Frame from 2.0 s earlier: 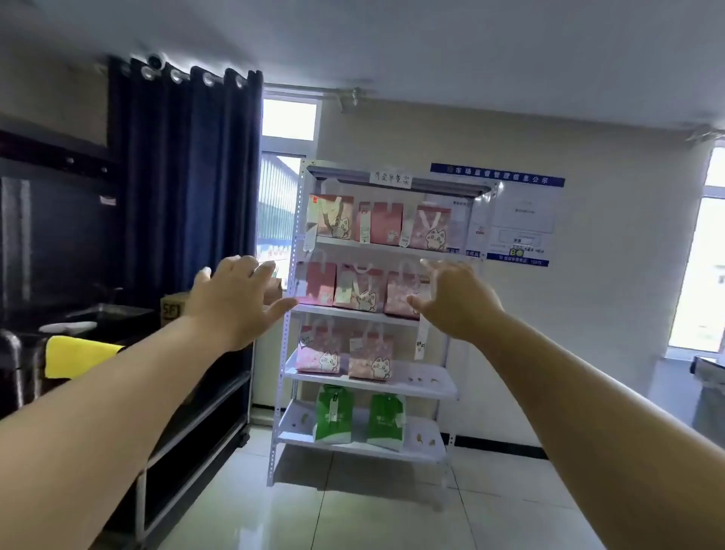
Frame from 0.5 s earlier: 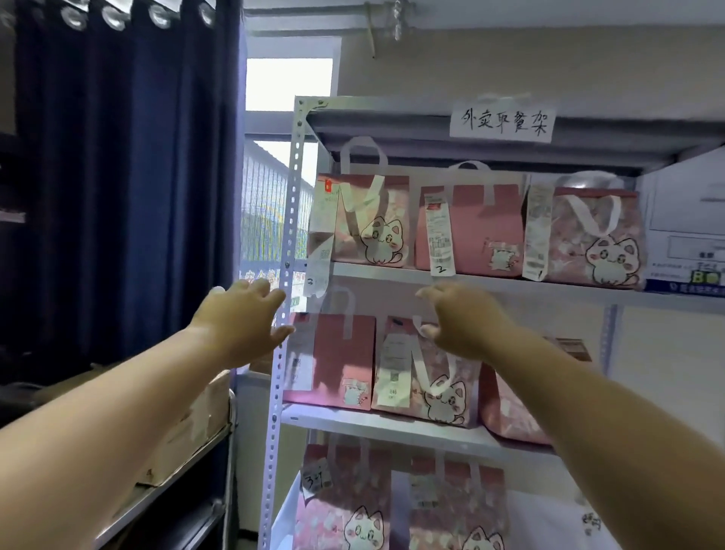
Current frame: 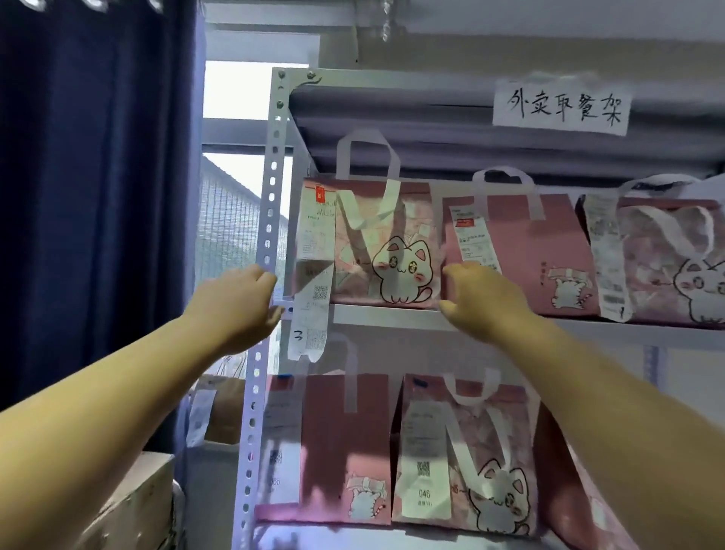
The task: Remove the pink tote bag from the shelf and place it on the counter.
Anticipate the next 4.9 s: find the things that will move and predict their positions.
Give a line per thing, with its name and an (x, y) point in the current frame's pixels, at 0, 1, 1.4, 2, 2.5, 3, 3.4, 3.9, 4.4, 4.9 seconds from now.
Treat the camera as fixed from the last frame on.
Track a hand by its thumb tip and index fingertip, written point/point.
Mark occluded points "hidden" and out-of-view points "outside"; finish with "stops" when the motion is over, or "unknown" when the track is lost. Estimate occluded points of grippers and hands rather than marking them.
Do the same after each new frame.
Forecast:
pink patterned cat tote marked 1: (663, 261) (663, 261) (663, 261) (663, 261) (663, 261) (663, 261) (663, 261) (663, 261) (644, 263) (638, 259)
left hand: (288, 298)/(274, 279) (295, 275)/(280, 264) (359, 269)/(344, 270) (465, 278)/(440, 276) (460, 275)/(447, 281) (456, 276)/(446, 275) (471, 279)/(460, 273) (611, 303)/(587, 308) (609, 295)/(591, 283) (621, 288)/(600, 280)
right hand: (442, 295)/(445, 279) (415, 283)/(430, 263) (473, 267)/(481, 258) (583, 280)/(603, 261) (576, 290)/(587, 285) (580, 287)/(589, 275) (602, 280)/(612, 273) (714, 304)/outside outside outside

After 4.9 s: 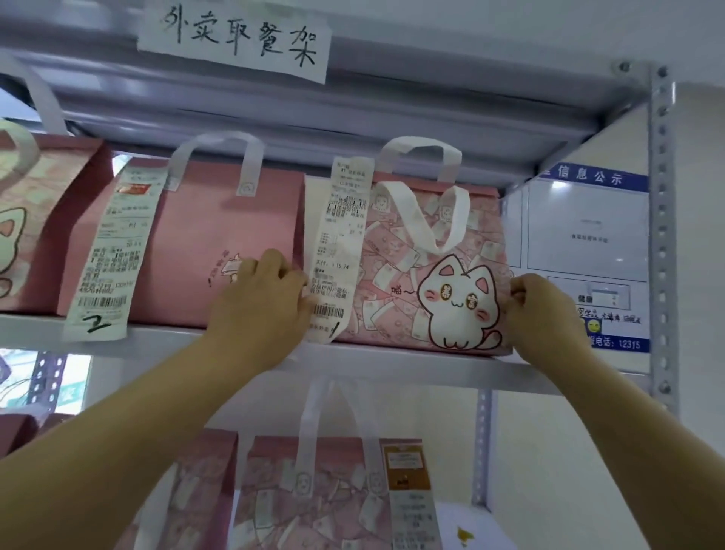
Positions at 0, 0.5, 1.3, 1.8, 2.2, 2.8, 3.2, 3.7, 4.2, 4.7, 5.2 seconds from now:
pink patterned cat tote with receipt 046: (187, 499) (187, 499) (187, 499) (187, 499) (187, 499) (187, 499) (187, 499) (187, 499) (187, 499) (138, 525) (123, 530)
left hand: (311, 289)/(297, 278) (307, 297)/(296, 285) outside outside outside outside outside outside outside outside outside
right hand: (509, 294)/(501, 296) (510, 283)/(520, 270) (78, 447)/(125, 441) outside outside (0, 444)/(2, 416) (32, 435)/(25, 414) outside (103, 538)/(123, 523) outside/(207, 506) (168, 546)/(209, 506)

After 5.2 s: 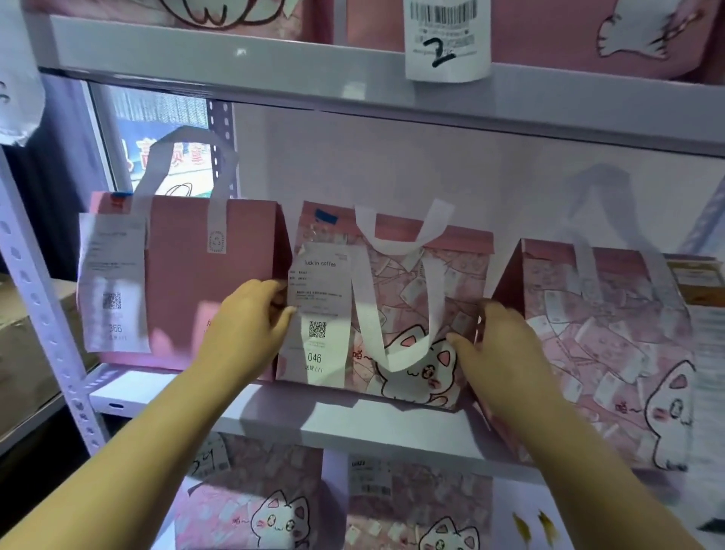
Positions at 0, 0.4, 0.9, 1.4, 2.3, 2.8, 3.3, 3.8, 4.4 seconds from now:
pink patterned cat tote with long orange-topped receipt: (606, 357) (606, 357) (606, 357) (606, 357) (622, 359) outside hidden hidden hidden
left hand: (293, 304)/(290, 289) (306, 318)/(303, 298) (421, 396)/(421, 380) (554, 427)/(523, 387) (550, 428)/(532, 403) outside outside unknown
right hand: (453, 326)/(474, 299) (453, 345)/(462, 313) (599, 434)/(606, 401) outside outside outside unknown

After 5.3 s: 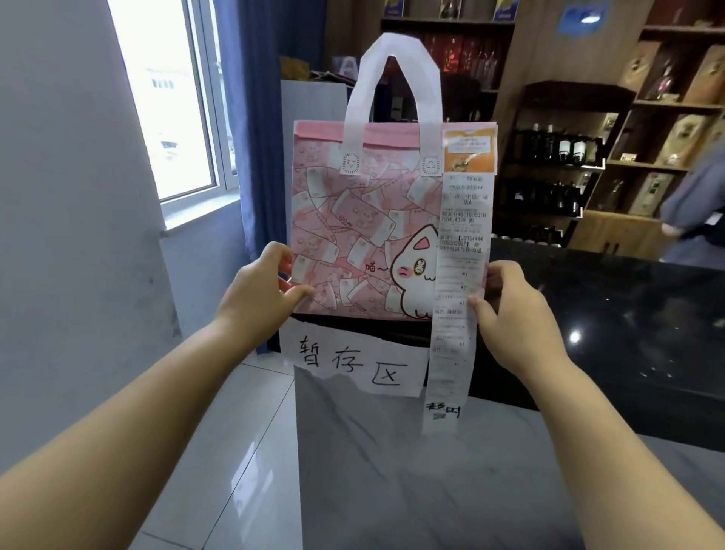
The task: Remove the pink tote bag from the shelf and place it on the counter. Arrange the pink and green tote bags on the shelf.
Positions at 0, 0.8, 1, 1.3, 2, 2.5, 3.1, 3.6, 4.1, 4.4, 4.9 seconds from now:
left hand: (319, 285)/(297, 260) (243, 362)/(229, 333) outside unknown
right hand: (470, 290)/(477, 269) (441, 332)/(449, 313) (302, 484)/(320, 441) unknown

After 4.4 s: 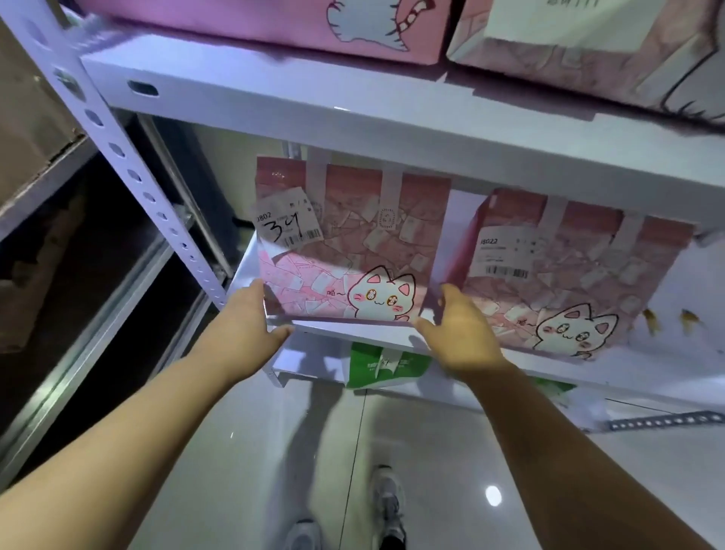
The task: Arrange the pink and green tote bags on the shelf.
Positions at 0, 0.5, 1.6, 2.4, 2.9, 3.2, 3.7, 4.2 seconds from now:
pink patterned cat tote marked 39: (349, 244) (358, 251) (309, 236) stops
pink patterned cat tote labelled JB022: (572, 276) (572, 276) (572, 276) (535, 273) (519, 267) (527, 266) stops
left hand: (296, 325)/(286, 291) (288, 319)/(276, 280) (433, 365)/(424, 336) (486, 350)/(466, 301) (485, 351)/(462, 305) (480, 397)/(462, 366) (391, 438)/(382, 419) (355, 404)/(343, 386)
right hand: (412, 318)/(434, 293) (399, 327)/(414, 298) (584, 381)/(584, 368) (603, 372)/(610, 333) (610, 369)/(625, 337) (602, 392)/(602, 369) (467, 428)/(468, 414) (423, 401)/(428, 387)

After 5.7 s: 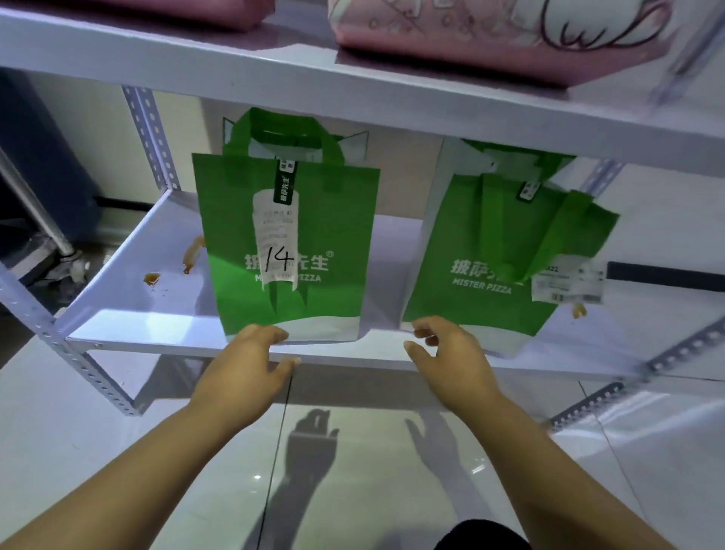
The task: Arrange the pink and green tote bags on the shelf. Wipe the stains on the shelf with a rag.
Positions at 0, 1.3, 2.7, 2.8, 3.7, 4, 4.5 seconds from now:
green pizza tote with barcode label: (504, 261) (519, 259) hidden hidden hidden hidden hidden
left hand: (295, 355)/(287, 330) (447, 324)/(441, 278) unknown
right hand: (407, 337)/(411, 321) (520, 343)/(544, 300) unknown

